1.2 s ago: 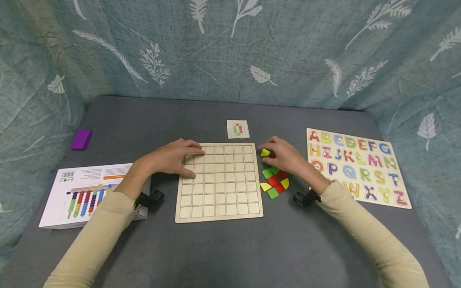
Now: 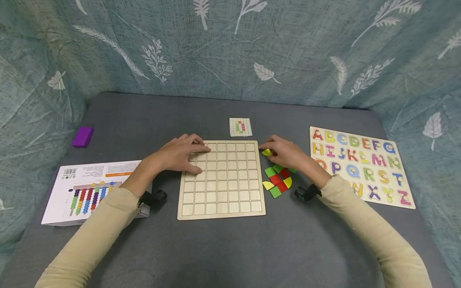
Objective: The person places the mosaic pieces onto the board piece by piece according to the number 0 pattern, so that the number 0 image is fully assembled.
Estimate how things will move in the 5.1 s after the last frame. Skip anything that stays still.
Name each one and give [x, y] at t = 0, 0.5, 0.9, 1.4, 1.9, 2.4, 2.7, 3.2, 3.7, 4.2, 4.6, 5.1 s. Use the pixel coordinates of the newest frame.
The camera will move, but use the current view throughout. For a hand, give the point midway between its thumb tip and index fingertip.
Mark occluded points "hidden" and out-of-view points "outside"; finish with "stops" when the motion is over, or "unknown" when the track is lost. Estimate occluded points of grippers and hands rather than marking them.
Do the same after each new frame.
yellow quarter-circle mosaic piece: [267, 152] [266, 153] [268, 153] [267, 152] [267, 151] [267, 150] [266, 151] [240, 153] [216, 158] [212, 157] stops
right hand: [254, 153] [255, 154] [256, 158] [256, 154] [255, 152] [254, 154] [254, 154] [229, 156] [206, 161] [204, 159] [204, 162] [257, 161]

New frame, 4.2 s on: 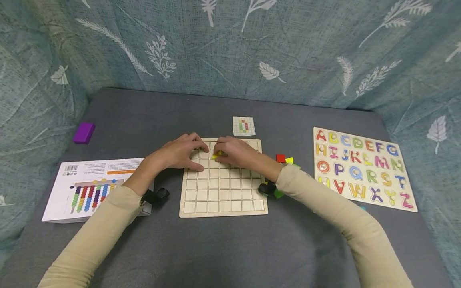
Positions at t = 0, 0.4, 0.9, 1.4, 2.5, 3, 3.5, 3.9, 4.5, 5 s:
right hand: [207, 158] [207, 161] [261, 161] [273, 159] [270, 158] [269, 160] [266, 158] stops

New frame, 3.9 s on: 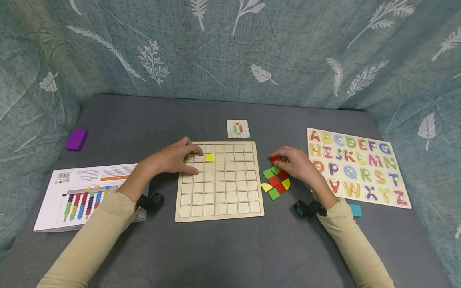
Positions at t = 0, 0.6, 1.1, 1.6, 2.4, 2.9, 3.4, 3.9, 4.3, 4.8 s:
red square mosaic piece: [275, 158] [275, 158] [275, 156] [276, 156] [275, 157] [275, 156] [266, 153] [226, 155] [220, 157] [219, 157]
right hand: [262, 159] [263, 158] [264, 157] [263, 158] [261, 158] [261, 159] [250, 157] [214, 160] [207, 162] [207, 161]

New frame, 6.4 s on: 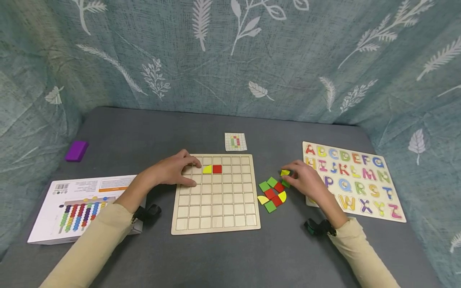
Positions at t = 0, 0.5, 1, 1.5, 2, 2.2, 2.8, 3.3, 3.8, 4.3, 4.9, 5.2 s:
yellow quarter-circle mosaic piece: [285, 173] [285, 172] [284, 170] [283, 170] [283, 169] [284, 169] [284, 168] [280, 166] [234, 170] [229, 168] stops
right hand: [271, 173] [269, 173] [267, 169] [267, 171] [268, 170] [268, 170] [268, 170] [264, 169] [221, 174] [217, 171] [219, 176] [251, 182]

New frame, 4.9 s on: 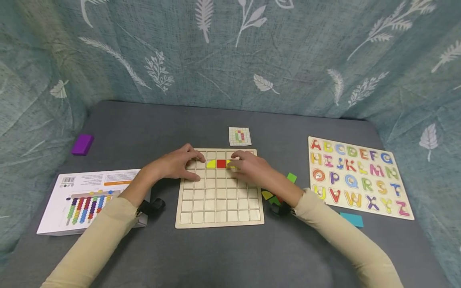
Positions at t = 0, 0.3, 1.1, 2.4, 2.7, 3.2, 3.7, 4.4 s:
red square mosaic piece: [283, 183] [283, 183] [283, 183] [285, 179] [285, 179] [283, 173] [246, 173] [231, 174]
right hand: [223, 171] [255, 178] [268, 181] [272, 182] [272, 183] [268, 174] [235, 174] [219, 176]

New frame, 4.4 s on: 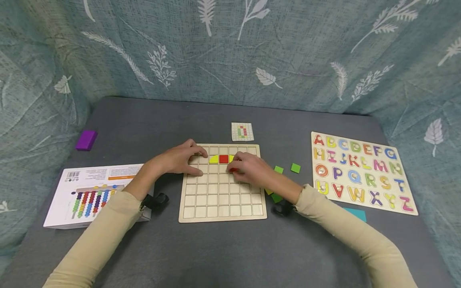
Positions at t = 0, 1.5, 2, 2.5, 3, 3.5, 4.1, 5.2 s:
right hand: [222, 171] [227, 172] [268, 176] [270, 187] [269, 190] [269, 188] [269, 187] [272, 193]

